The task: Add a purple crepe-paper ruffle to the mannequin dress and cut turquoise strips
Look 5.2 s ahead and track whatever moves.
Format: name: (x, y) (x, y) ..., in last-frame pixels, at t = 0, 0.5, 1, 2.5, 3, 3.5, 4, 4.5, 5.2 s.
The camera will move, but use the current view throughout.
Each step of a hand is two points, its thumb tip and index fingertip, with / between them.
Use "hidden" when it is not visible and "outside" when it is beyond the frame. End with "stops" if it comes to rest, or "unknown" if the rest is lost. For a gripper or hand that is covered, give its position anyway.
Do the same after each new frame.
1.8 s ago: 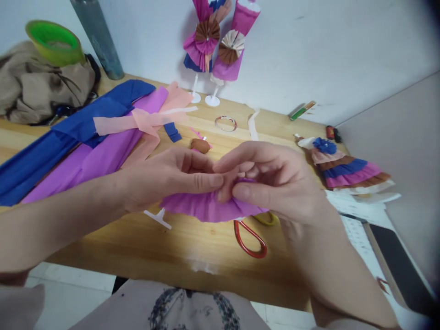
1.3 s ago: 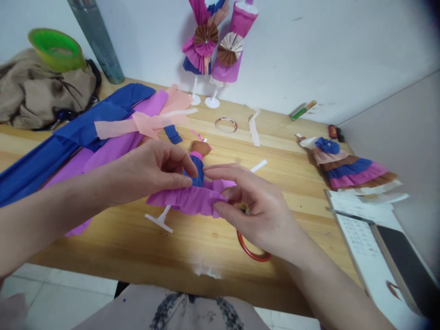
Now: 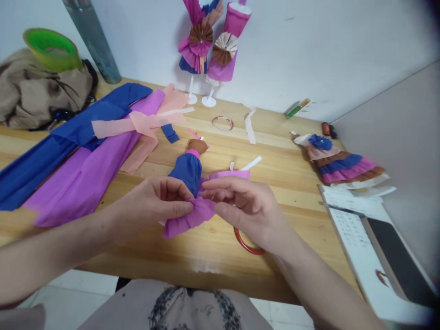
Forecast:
purple crepe-paper ruffle: (190, 216) (202, 217) (206, 215) (230, 173) (228, 180) (228, 174) (230, 182) (197, 177) (193, 191)
left hand: (202, 210)/(192, 209) (213, 211)/(203, 210) (225, 209)/(207, 210) (237, 173)/(232, 184) (225, 173)/(226, 179) (227, 159)/(227, 172) (227, 170)/(220, 178) (206, 165)/(190, 175) (195, 183)/(188, 190)
right hand: (207, 204)/(201, 191) (219, 187)/(213, 197) (222, 209)/(218, 199) (243, 171)/(242, 183) (229, 176)/(236, 176) (234, 171)/(242, 170) (247, 172)/(246, 175) (235, 165)/(228, 156) (210, 197)/(215, 200)

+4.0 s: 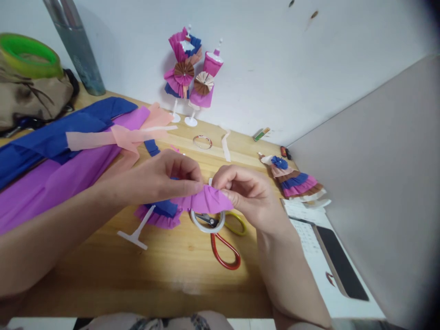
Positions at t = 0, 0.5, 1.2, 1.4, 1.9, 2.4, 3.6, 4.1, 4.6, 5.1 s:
purple crepe-paper ruffle: (205, 201) (176, 196) (172, 208) (175, 207) (174, 209) (174, 208) (170, 211) (174, 212) (175, 198) (170, 189)
left hand: (203, 189)/(196, 196) (184, 185)/(169, 194) (175, 200)/(167, 207) (178, 201)/(173, 207) (175, 204)/(170, 208) (176, 204)/(170, 206) (172, 204)/(166, 209) (161, 207)/(152, 215) (178, 191)/(187, 162) (153, 221)/(164, 216)
right hand: (216, 193)/(218, 195) (211, 184)/(205, 175) (189, 213)/(194, 216) (190, 213)/(194, 216) (190, 213)/(192, 217) (184, 205)/(188, 214) (178, 207)/(177, 209) (177, 204)/(180, 209) (179, 194)/(178, 198) (178, 196)/(181, 198)

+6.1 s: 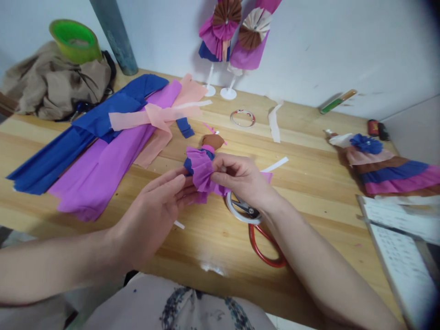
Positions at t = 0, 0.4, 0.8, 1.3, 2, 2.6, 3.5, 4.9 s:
purple crepe-paper ruffle: (201, 170) (197, 170) (196, 167) (197, 169) (197, 169) (199, 175) (207, 182) (212, 178)
mini mannequin in blue skirt and brown bodice: (198, 165) (198, 165) (198, 165) (198, 165) (198, 165) (211, 165) (204, 172) (202, 177)
left hand: (190, 172)/(208, 165) (189, 174)/(206, 166) (191, 175)/(203, 170) (208, 179)/(208, 171) (211, 184)/(206, 174) (216, 188)/(212, 175) (225, 209)/(231, 203) (201, 181)/(209, 181)
right hand: (209, 175)/(213, 178) (205, 174)/(210, 177) (204, 176)/(207, 177) (203, 180)/(205, 181) (200, 181)/(206, 179) (201, 187)/(218, 184) (208, 179)/(219, 180) (217, 188)/(218, 183)

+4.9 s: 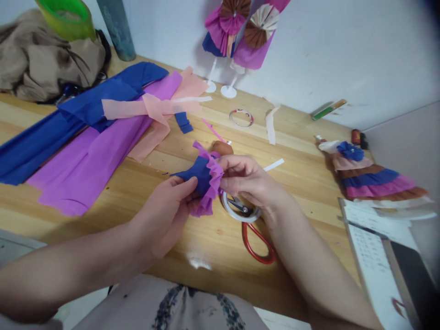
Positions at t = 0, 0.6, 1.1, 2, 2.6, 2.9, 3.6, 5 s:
purple crepe-paper ruffle: (212, 175) (197, 176) (198, 178) (215, 175) (205, 181) (202, 183) (195, 182) (187, 187)
mini mannequin in blue skirt and brown bodice: (199, 174) (201, 166) (206, 165) (199, 174) (193, 175) (196, 172) (205, 167) (206, 173)
left hand: (200, 178)/(209, 178) (209, 182)/(207, 187) (201, 205)/(196, 193) (198, 182)/(209, 181) (203, 183)/(209, 184) (208, 210)/(209, 192) (216, 189)/(213, 178) (204, 176)/(191, 190)
right hand: (217, 186)/(218, 180) (213, 186)/(220, 189) (216, 187)/(216, 189) (223, 188)/(225, 188) (213, 189)/(219, 191) (210, 188)/(218, 191) (213, 189)/(208, 192) (219, 166)/(204, 158)

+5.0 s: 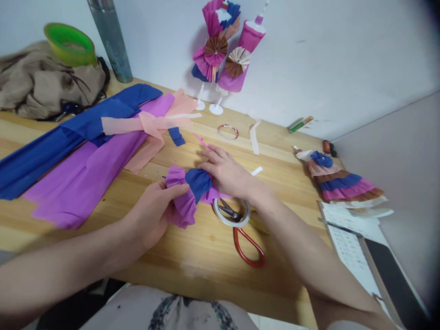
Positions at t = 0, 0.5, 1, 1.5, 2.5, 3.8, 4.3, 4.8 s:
purple crepe-paper ruffle: (181, 194) (185, 170) (192, 152) (185, 145) (188, 153) (202, 171) (203, 176) (208, 177)
mini mannequin in blue skirt and brown bodice: (198, 182) (210, 150) (210, 129) (202, 120) (198, 127) (223, 144) (224, 148) (227, 147)
left hand: (196, 184)/(185, 197) (201, 166)/(196, 163) (184, 131)/(191, 131) (171, 124)/(180, 125) (184, 137)/(178, 139) (195, 154)/(188, 157) (190, 149)/(194, 155) (200, 169)/(193, 154)
right hand: (210, 175)/(197, 168) (230, 127)/(216, 132) (228, 98)/(201, 100) (212, 91)/(188, 83) (201, 114)/(206, 91) (248, 131)/(240, 123) (255, 131)/(241, 118) (257, 129)/(243, 116)

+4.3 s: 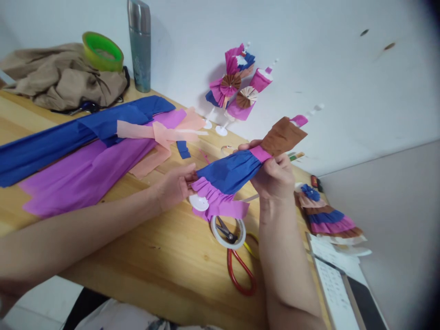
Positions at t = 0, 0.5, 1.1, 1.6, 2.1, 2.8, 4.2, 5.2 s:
purple crepe-paper ruffle: (208, 192) (214, 193) (217, 195) (216, 194) (216, 194) (218, 197) (216, 196) (216, 200)
mini mannequin in blue skirt and brown bodice: (234, 170) (238, 169) (241, 170) (239, 171) (241, 171) (242, 172) (241, 174) (238, 176)
left hand: (200, 164)/(201, 170) (209, 184)/(202, 169) (208, 187)/(202, 181) (211, 186)/(203, 184) (213, 180)/(198, 184) (218, 190)/(206, 193) (214, 184)/(198, 177) (222, 196)/(204, 200)
right hand: (268, 161)/(253, 146) (270, 160)/(255, 145) (274, 161)/(259, 145) (272, 163)/(257, 147) (277, 162)/(261, 146) (277, 162)/(262, 145) (280, 164)/(261, 148) (275, 167)/(256, 150)

